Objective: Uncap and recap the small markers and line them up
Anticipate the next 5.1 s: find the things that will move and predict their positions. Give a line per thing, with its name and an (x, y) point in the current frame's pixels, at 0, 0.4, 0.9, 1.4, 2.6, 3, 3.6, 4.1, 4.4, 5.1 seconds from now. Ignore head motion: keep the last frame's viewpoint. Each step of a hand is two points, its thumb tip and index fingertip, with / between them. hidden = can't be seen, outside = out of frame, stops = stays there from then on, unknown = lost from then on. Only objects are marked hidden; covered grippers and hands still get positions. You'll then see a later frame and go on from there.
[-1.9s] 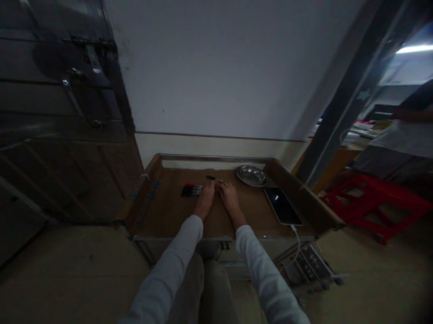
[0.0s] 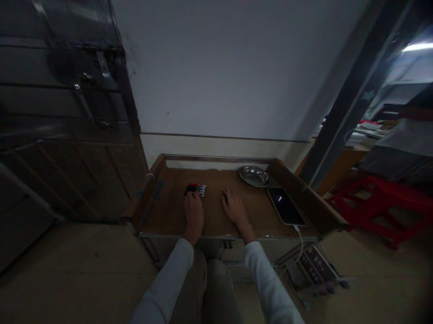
small black marker: (196, 195) (194, 197) (194, 197) (194, 197) (220, 179) (218, 185) stops
small black marker: (196, 193) (196, 193) (196, 193) (196, 193) (196, 193) (196, 193) (196, 193) (196, 193) (195, 190) (218, 186)
left hand: (196, 199)/(197, 196) (215, 202)/(220, 199) (217, 204)/(223, 200) (212, 203)/(218, 202) (216, 173)/(215, 169) (211, 183)/(213, 183) (215, 194)/(216, 193) (211, 187)/(212, 187) (192, 193)/(191, 190) (217, 191)/(218, 190)

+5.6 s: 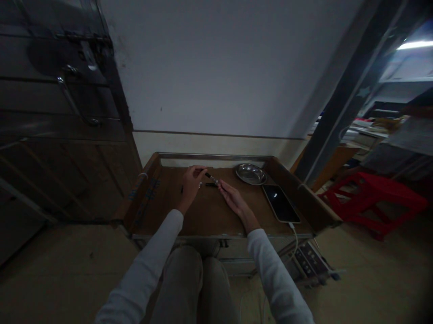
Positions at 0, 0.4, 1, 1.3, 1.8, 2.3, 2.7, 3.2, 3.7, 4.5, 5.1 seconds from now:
small black marker: (212, 179) (204, 207) (212, 187) stops
small black marker: (187, 188) (187, 188) (187, 188) (187, 188) (187, 188) (192, 191) (211, 192) (211, 180) (212, 191) stops
left hand: (206, 170)/(206, 170) (198, 202)/(196, 202) (206, 189)/(210, 188) (209, 192)/(212, 191) (204, 188)/(206, 187) (189, 194)/(189, 191) (210, 194)/(211, 191) (203, 175)/(201, 172) (207, 192)/(209, 191) (209, 191)/(209, 192) (191, 191)/(191, 186)
right hand: (223, 185)/(222, 182) (226, 185)/(226, 181) (216, 192)/(212, 190) (217, 193)/(215, 191) (219, 191)/(215, 190) (220, 188)/(215, 187) (218, 187)/(214, 186) (222, 188)/(220, 184) (216, 192)/(215, 192) (221, 192)/(216, 191) (216, 197)/(210, 193)

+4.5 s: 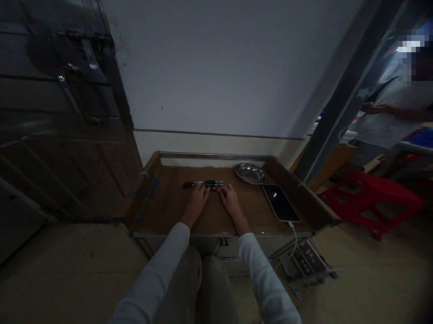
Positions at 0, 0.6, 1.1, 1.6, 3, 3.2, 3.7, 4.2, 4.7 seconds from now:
small red marker: (193, 182) (193, 182) (193, 182) (193, 182) (193, 182) (193, 182) (193, 182) (197, 181) (219, 190)
small black marker: (191, 185) (194, 186) (197, 182) (215, 192) stops
left hand: (209, 190)/(209, 192) (191, 190)/(192, 185) (195, 186)/(195, 184) (215, 195)/(217, 186) (209, 196)/(213, 194) (211, 196)/(212, 196) (201, 188)/(201, 187) (195, 184)/(196, 182) (217, 184)/(216, 173)
right hand: (221, 191)/(217, 191) (217, 196)/(210, 193) (220, 188)/(217, 182) (219, 190)/(214, 189) (216, 198)/(215, 196) (218, 196)/(215, 195) (223, 195)/(219, 195) (224, 188)/(220, 185) (222, 189)/(218, 188)

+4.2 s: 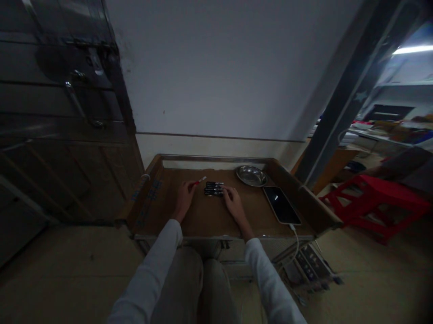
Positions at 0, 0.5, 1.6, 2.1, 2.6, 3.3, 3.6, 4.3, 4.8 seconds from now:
small red marker: (198, 183) (219, 191) (217, 195) (214, 196) stops
left hand: (196, 186)/(196, 184) (218, 186)/(217, 175) (216, 203)/(217, 201) (209, 200)/(210, 198) (192, 192)/(192, 186) (193, 191)/(191, 183) (193, 191)/(193, 185) (210, 201)/(211, 201) (211, 189)/(213, 187)
right hand: (225, 190)/(221, 187) (222, 191)/(218, 190) (222, 194)/(222, 192) (221, 199)/(216, 195) (230, 196)/(229, 189) (229, 196)/(228, 187) (228, 196)/(227, 187) (221, 200)/(220, 198) (220, 192)/(219, 192)

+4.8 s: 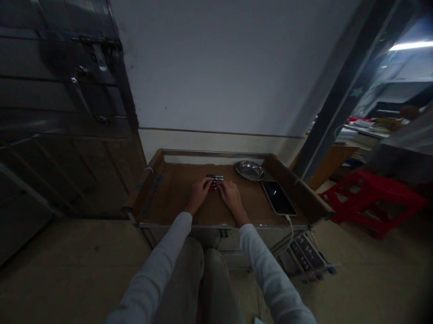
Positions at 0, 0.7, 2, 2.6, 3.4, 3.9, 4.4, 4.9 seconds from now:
small red marker: (214, 188) (215, 188) (215, 184) (195, 180) (190, 180) stops
small black marker: (214, 184) (214, 184) (214, 184) (214, 184) (214, 185) (214, 185) (214, 188) (196, 183)
left hand: (211, 182)/(213, 180) (214, 184)/(213, 184) (213, 185)/(214, 182) (196, 180)/(197, 179) (211, 188)/(212, 189) (212, 188)/(216, 184) (215, 190)/(216, 187) (198, 184)/(198, 183)

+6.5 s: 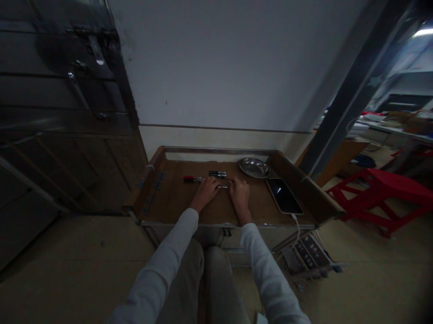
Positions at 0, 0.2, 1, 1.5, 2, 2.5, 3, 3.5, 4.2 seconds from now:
small black marker: (218, 176) (218, 176) (218, 176) (218, 176) (218, 177) (221, 177) (222, 173) (215, 176) (196, 182)
small black marker: (219, 186) (216, 181) (195, 182) (191, 183) (191, 183) (191, 183) (191, 183) (191, 183) hidden
left hand: (220, 188)/(221, 185) (217, 185)/(219, 182) (194, 183)/(196, 181) (208, 179)/(206, 178) (215, 180)/(215, 180) (218, 178)/(220, 175) (222, 174)/(222, 173) (214, 180)/(217, 176) (197, 184)/(198, 181)
right hand: (232, 182)/(230, 181) (232, 183)/(231, 183) (225, 183)/(221, 177) (224, 181)/(225, 180) (223, 181)/(220, 179) (227, 179)/(224, 177) (233, 178)/(231, 175) (228, 181)/(225, 175) (226, 181)/(223, 173)

